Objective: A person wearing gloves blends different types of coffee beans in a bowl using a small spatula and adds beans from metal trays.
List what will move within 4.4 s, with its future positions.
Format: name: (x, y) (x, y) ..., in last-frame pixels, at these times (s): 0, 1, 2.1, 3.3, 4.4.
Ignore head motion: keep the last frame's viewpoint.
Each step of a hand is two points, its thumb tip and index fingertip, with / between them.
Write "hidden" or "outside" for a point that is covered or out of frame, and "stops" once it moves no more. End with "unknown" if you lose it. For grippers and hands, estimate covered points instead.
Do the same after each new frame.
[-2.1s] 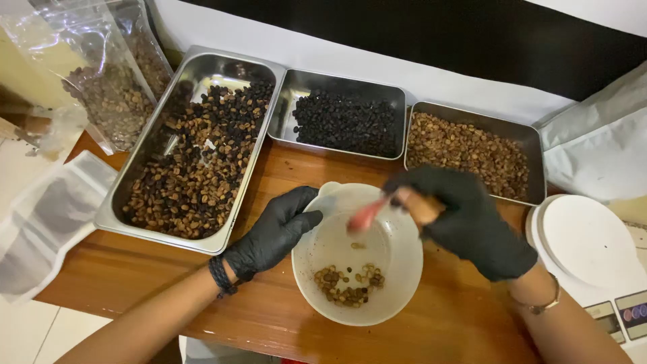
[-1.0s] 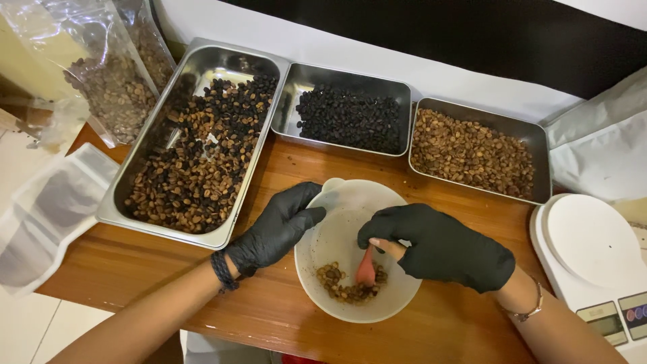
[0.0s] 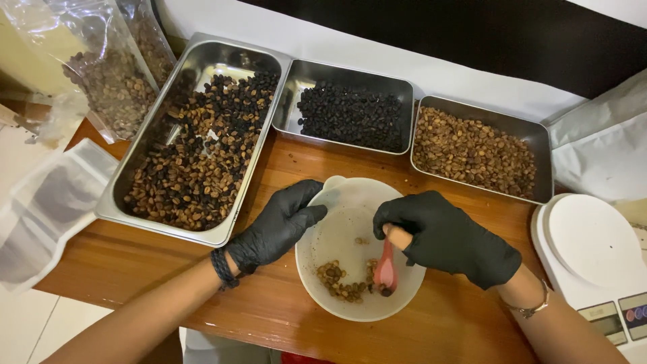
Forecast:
small red spoon: (385, 269) (385, 248) (364, 263) (378, 249) (383, 249)
right hand: (378, 222)/(378, 233) (379, 214)/(390, 226) (370, 242)/(361, 251) (386, 208)/(392, 229) (391, 215)/(388, 220)

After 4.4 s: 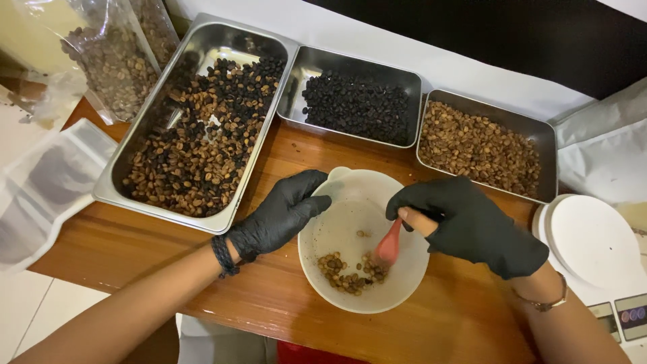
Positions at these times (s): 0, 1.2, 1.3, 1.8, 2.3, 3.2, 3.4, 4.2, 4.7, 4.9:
small red spoon: (388, 244) (379, 262) (379, 259) (377, 252) (377, 255) (386, 258) (384, 254) (378, 260) (374, 262) (368, 259)
right hand: (399, 209)/(394, 214) (389, 234)/(390, 248) (384, 240)/(388, 249) (391, 243)/(375, 240) (395, 244)/(377, 244) (386, 255)/(394, 252) (385, 247)/(390, 245) (385, 239)/(389, 254) (376, 226)/(389, 246) (372, 224)/(387, 244)

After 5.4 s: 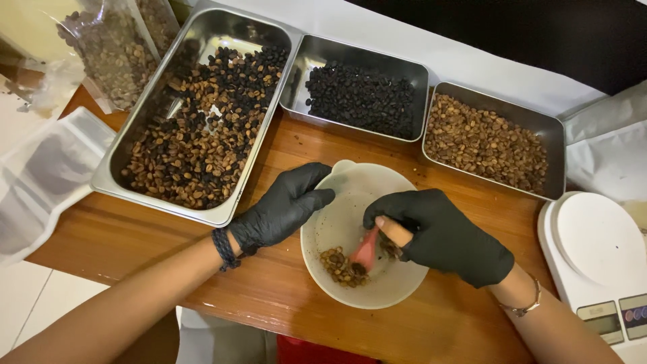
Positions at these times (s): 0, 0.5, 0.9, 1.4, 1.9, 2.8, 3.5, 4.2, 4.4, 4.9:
small red spoon: (366, 250) (375, 241) (406, 113) (372, 168) (345, 232) (354, 262) (370, 272) (356, 252) (360, 270) (366, 263)
left hand: (334, 187)/(344, 185) (332, 186)/(343, 185) (331, 192)/(343, 183) (331, 191)/(342, 179) (330, 191)/(340, 182) (326, 185)/(339, 182) (323, 177)/(338, 187) (328, 189)/(339, 179) stops
right hand: (369, 213)/(390, 238) (387, 200)/(383, 198) (443, 127)/(445, 117) (427, 158)/(422, 154) (364, 213)/(361, 211) (353, 236)/(357, 246) (372, 237)/(384, 261) (351, 227)/(374, 253) (346, 247)/(385, 271) (355, 230)/(371, 257)

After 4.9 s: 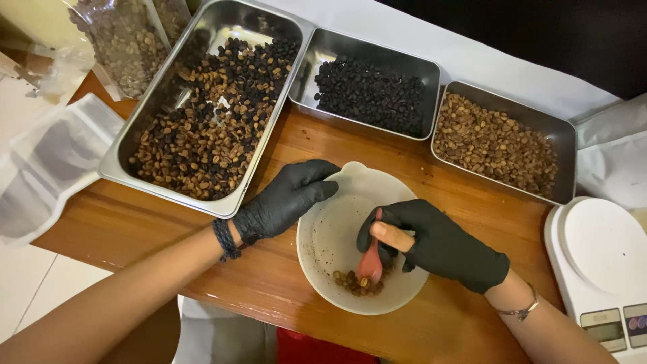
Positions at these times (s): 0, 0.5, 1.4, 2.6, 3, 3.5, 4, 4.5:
small red spoon: (371, 259) (506, 127) (353, 266) (418, 197) (506, 110) (346, 262) (372, 217) (350, 260)
right hand: (362, 225)/(376, 253) (556, 105)/(530, 107) (355, 245)/(349, 255) (427, 158)/(415, 176) (541, 108)/(527, 104) (375, 262)/(370, 265) (391, 242)/(377, 245) (372, 283)/(374, 289)

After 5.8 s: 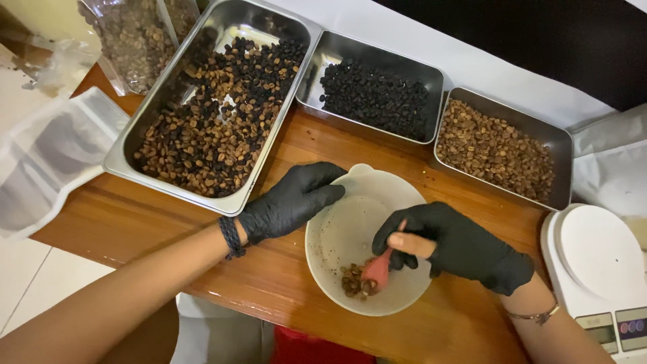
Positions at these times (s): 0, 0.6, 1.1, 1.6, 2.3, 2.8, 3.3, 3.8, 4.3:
small red spoon: (379, 267) (508, 129) (349, 248) (372, 220) (388, 274) (386, 264) (361, 272) (368, 260) (480, 147)
white plastic bowl: (371, 242) (370, 242) (370, 242) (371, 242) (371, 242) (371, 240) (379, 254) (384, 258) (393, 228)
left hand: (343, 186)/(353, 176) (339, 190)/(350, 188) (341, 188)/(352, 187) (340, 192)/(352, 187) (341, 189)/(352, 188) (343, 185)/(353, 183) (385, 189)/(381, 181) (373, 195)/(369, 194) (350, 187)/(365, 171)
right hand: (386, 229)/(393, 257) (532, 120)/(528, 123) (380, 247)/(362, 242) (398, 225)/(383, 219) (387, 269)/(378, 273) (383, 247)/(394, 265) (363, 244)/(387, 273) (362, 233)/(380, 256) (511, 134)/(482, 137)

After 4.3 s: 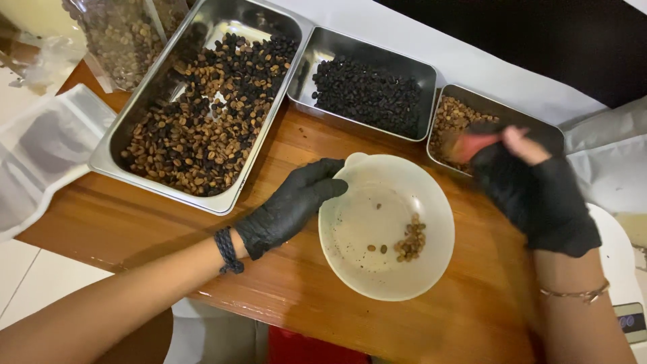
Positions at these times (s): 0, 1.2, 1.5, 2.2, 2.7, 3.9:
small red spoon: (473, 145) (374, 203) (384, 202) (382, 253) (381, 239) (404, 209)
white plastic bowl: (386, 226) (368, 231) (370, 231) (369, 230) (370, 231) (372, 219)
left hand: (343, 185)/(359, 170) (338, 194)/(348, 181) (341, 189)/(351, 182) (337, 184)/(348, 177) (338, 182)/(348, 182) (338, 196)/(347, 159)
right hand: (504, 131)/(475, 134) (391, 200)/(377, 212) (399, 187)/(390, 210) (367, 235)/(391, 255) (372, 214)/(393, 242) (418, 208)/(410, 201)

